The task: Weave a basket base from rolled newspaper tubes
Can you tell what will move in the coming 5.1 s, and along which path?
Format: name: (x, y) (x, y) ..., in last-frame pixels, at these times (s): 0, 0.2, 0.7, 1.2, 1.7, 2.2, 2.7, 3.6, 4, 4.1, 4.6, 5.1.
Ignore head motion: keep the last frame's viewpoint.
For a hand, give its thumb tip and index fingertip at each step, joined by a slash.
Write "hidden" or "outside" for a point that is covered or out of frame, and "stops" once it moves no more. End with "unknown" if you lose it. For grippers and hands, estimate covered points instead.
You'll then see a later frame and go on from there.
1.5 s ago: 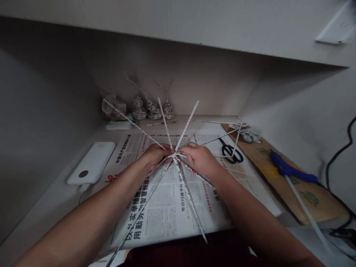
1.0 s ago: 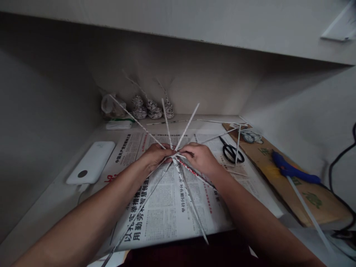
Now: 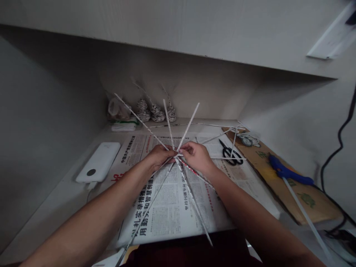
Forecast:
star-shaped basket base of newspaper tubes: (177, 156) (178, 157) (179, 157) (177, 157) (171, 152) stops
left hand: (180, 154)/(176, 153) (181, 156)/(177, 153) (185, 157)/(179, 153) (182, 157)/(177, 153) (176, 150)/(171, 147) (174, 149)/(168, 147) (173, 152)/(171, 148) (175, 151)/(171, 146) (175, 150)/(172, 146) (176, 151)/(172, 146) stops
right hand: (181, 151)/(180, 150) (180, 149)/(181, 151) (182, 148)/(182, 149) (180, 152)/(177, 147) (204, 155)/(207, 151) (222, 134)/(224, 134) (195, 154)/(190, 149) (174, 150)/(174, 152) (173, 147)/(177, 152) (173, 146)/(176, 153) (181, 144)/(179, 142) (180, 146)/(177, 146)

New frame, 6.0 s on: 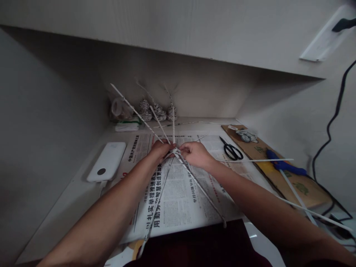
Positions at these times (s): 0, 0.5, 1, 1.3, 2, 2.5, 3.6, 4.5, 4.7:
right hand: (182, 152)/(177, 151) (184, 157)/(177, 153) (187, 157)/(182, 157) (182, 152)/(179, 151) (180, 151)/(179, 151) (181, 150)/(180, 151) (182, 153)/(179, 155) (186, 153)/(186, 154) (187, 152)/(189, 155)

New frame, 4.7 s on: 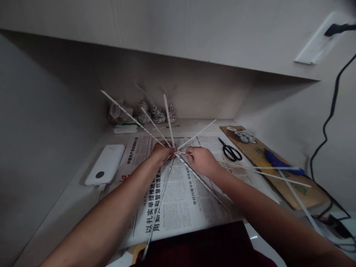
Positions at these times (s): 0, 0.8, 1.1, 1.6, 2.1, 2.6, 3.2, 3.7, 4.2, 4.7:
star-shaped basket base of newspaper tubes: (177, 153) (177, 153) (178, 153) (178, 152) (178, 152) (178, 151) (188, 145) (193, 149) (194, 154) (192, 157)
left hand: (177, 149)/(174, 145) (179, 151)/(175, 146) (181, 152)/(176, 147) (180, 151)/(176, 147) (181, 151)/(177, 147) (180, 150)/(176, 145) (187, 159)/(184, 145) (180, 150)/(178, 155) (194, 160)/(190, 156) (198, 157)/(191, 156)
right hand: (186, 154)/(188, 157) (185, 157)/(184, 158) (189, 156)/(188, 158) (186, 155)/(189, 154) (181, 151)/(181, 152) (175, 153)/(180, 152) (188, 146)/(192, 146) (194, 152)/(199, 151) (195, 156)/(198, 155) (193, 159)/(196, 157)

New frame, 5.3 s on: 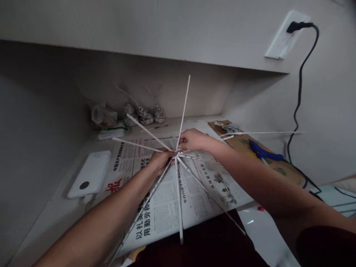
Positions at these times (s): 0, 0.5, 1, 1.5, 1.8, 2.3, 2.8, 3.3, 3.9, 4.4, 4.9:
left hand: (179, 155)/(177, 152) (178, 153)/(176, 151) (178, 151)/(174, 150) (178, 150)/(175, 150) (177, 150)/(175, 150) (178, 150)/(175, 149) (179, 150)/(176, 150) (177, 151)/(175, 150) (176, 151)/(175, 150) (175, 149)/(172, 148) (172, 147)/(169, 147)
right hand: (180, 147)/(181, 146) (177, 146)/(178, 146) (176, 146)/(177, 147) (182, 147)/(185, 152) (180, 150)/(180, 152) (182, 151)/(183, 143) (182, 147)/(184, 150) (186, 146)/(183, 147) (180, 151)/(180, 154) (176, 152)/(176, 154) (178, 156)/(173, 156)

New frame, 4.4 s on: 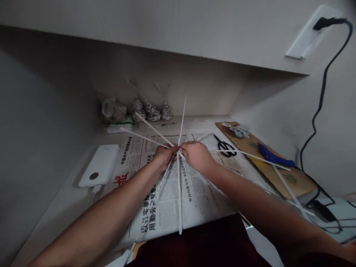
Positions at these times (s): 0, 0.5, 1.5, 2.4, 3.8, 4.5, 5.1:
star-shaped basket base of newspaper tubes: (179, 151) (178, 150) (178, 151) (179, 149) (180, 149) (187, 152) (184, 159)
left hand: (182, 147)/(179, 146) (180, 145)/(176, 145) (182, 146)/(176, 143) (181, 143)/(177, 145) (172, 139)/(172, 142) (187, 152)/(184, 150) (190, 157)/(185, 154)
right hand: (184, 150)/(183, 152) (185, 155)/(180, 154) (184, 157)/(178, 154) (181, 149)/(181, 150) (183, 148)/(186, 150) (189, 154)/(193, 152) (187, 155)/(187, 154)

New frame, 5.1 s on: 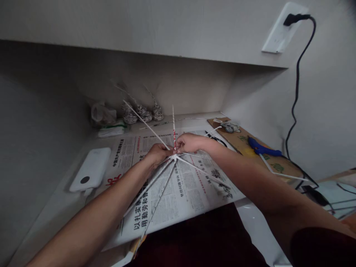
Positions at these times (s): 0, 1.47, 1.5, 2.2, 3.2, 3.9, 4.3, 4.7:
left hand: (180, 154)/(176, 151) (172, 156)/(168, 155) (172, 156)/(168, 155) (172, 155)/(168, 154) (173, 157)/(169, 154) (171, 157)/(168, 154) (171, 158)/(169, 155) (171, 154)/(167, 152)
right hand: (178, 153)/(178, 152) (227, 112)/(231, 101) (227, 110)/(232, 98) (178, 154)/(180, 155) (180, 151)/(179, 151) (175, 157)/(176, 156) (175, 153)/(176, 151) (176, 151)/(176, 149)

